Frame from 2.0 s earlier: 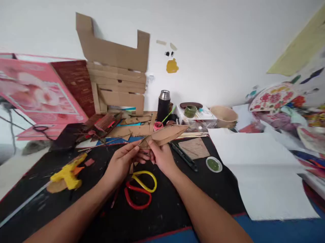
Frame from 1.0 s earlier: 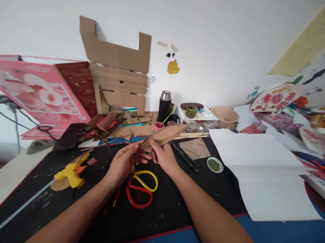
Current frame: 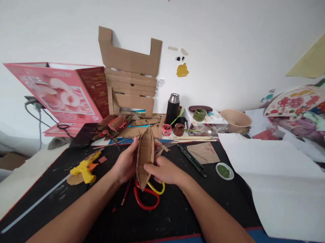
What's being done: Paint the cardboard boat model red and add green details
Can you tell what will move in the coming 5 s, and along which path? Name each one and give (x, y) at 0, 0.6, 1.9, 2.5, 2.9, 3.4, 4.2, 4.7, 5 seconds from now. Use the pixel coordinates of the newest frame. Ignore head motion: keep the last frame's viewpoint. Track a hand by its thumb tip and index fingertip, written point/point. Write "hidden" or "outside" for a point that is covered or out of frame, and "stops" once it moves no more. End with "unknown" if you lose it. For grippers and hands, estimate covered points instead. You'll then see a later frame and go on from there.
cardboard boat model: (145, 157) (141, 157) (145, 171) (146, 173) (145, 172) (157, 156) stops
left hand: (141, 135)/(155, 142) (138, 136)/(147, 143) (151, 145)/(159, 153) (151, 146)/(159, 157) (151, 145)/(159, 156) (153, 165)/(160, 145) (149, 171)/(160, 148) (150, 171)/(163, 149) (151, 173)/(163, 151)
right hand: (143, 168)/(149, 171) (150, 145)/(155, 156) (162, 138)/(160, 142) (161, 139)/(161, 143) (161, 139)/(158, 144) (173, 132)/(173, 136) stops

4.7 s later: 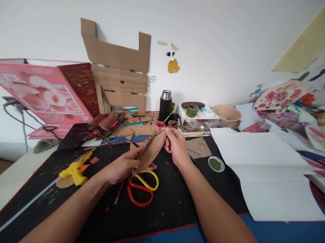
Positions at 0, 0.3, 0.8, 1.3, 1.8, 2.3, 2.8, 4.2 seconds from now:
cardboard boat model: (150, 152) (150, 152) (150, 153) (146, 158) (133, 144) (143, 149) (142, 150) (142, 152)
left hand: (143, 169)/(156, 146) (143, 171)/(156, 148) (147, 166)/(155, 150) (148, 148)/(154, 146) (130, 136)/(141, 141) (139, 142)/(149, 144) stops
right hand: (164, 127)/(164, 132) (165, 126)/(164, 133) (164, 127)/(164, 135) (159, 131)/(157, 133) (159, 131)/(156, 138) (156, 133)/(155, 140) (175, 127)/(178, 135) (179, 115)/(178, 122)

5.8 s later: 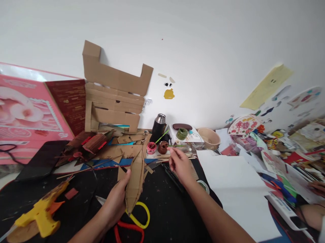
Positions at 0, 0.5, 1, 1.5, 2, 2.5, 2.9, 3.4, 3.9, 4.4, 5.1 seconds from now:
green-handled paintbrush: (161, 138) (161, 137) (160, 141) (159, 140) (159, 141) (159, 142) (159, 143) (157, 143) (157, 144) (161, 142) (168, 144)
right hand: (170, 147)/(167, 150) (162, 129)/(164, 135) (158, 133)/(157, 141) (155, 138)/(155, 146) (155, 137)/(155, 146) (157, 136)/(156, 145) (155, 138)/(155, 147) (153, 140)/(153, 148) (153, 142)/(152, 149) (161, 135)/(159, 144) (166, 137)/(162, 146)

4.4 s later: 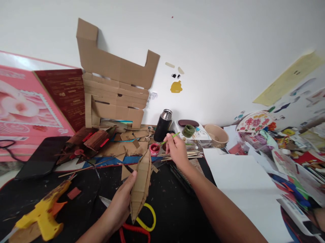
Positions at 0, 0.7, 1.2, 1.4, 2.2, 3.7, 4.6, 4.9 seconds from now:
cardboard boat model: (141, 185) (137, 178) (138, 175) (139, 176) (138, 179) (136, 177) (138, 179) (136, 177)
green-handled paintbrush: (167, 140) (175, 143) (172, 165) (169, 169) (163, 177) (163, 178) (165, 174) (162, 184)
left hand: (140, 170)/(146, 178) (136, 166)/(145, 169) (136, 166)/(143, 164) (135, 166)/(144, 165) (137, 166)/(146, 165) (134, 169)/(145, 163) stops
right hand: (167, 133)/(164, 142) (173, 136)/(168, 145) (185, 155)/(176, 167) (176, 158)/(166, 169) (167, 170)/(156, 181) (165, 169)/(157, 182) (168, 168)/(159, 178) (162, 171)/(157, 189)

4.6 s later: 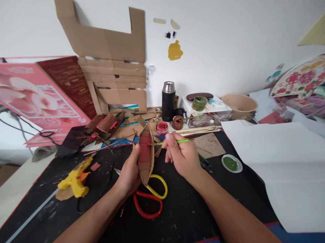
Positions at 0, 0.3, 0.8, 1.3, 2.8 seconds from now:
green-handled paintbrush: (167, 142) (164, 152) (162, 150) (163, 146) (169, 142)
right hand: (168, 134)/(163, 148) (161, 137)/(161, 158) (160, 137)/(160, 157) (164, 132)/(160, 148) (167, 132)/(164, 147)

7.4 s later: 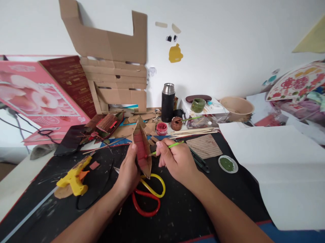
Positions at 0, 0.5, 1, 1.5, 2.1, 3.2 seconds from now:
left hand: (140, 143)/(144, 143) (140, 143)/(146, 141) (140, 142)/(149, 141) (141, 143)/(151, 142) (142, 143)/(151, 146) (141, 144)/(152, 141)
right hand: (158, 142)/(158, 157) (158, 143)/(155, 153) (160, 140)/(155, 151) (161, 138)/(157, 149) (159, 140)/(154, 152) (160, 137)/(158, 155)

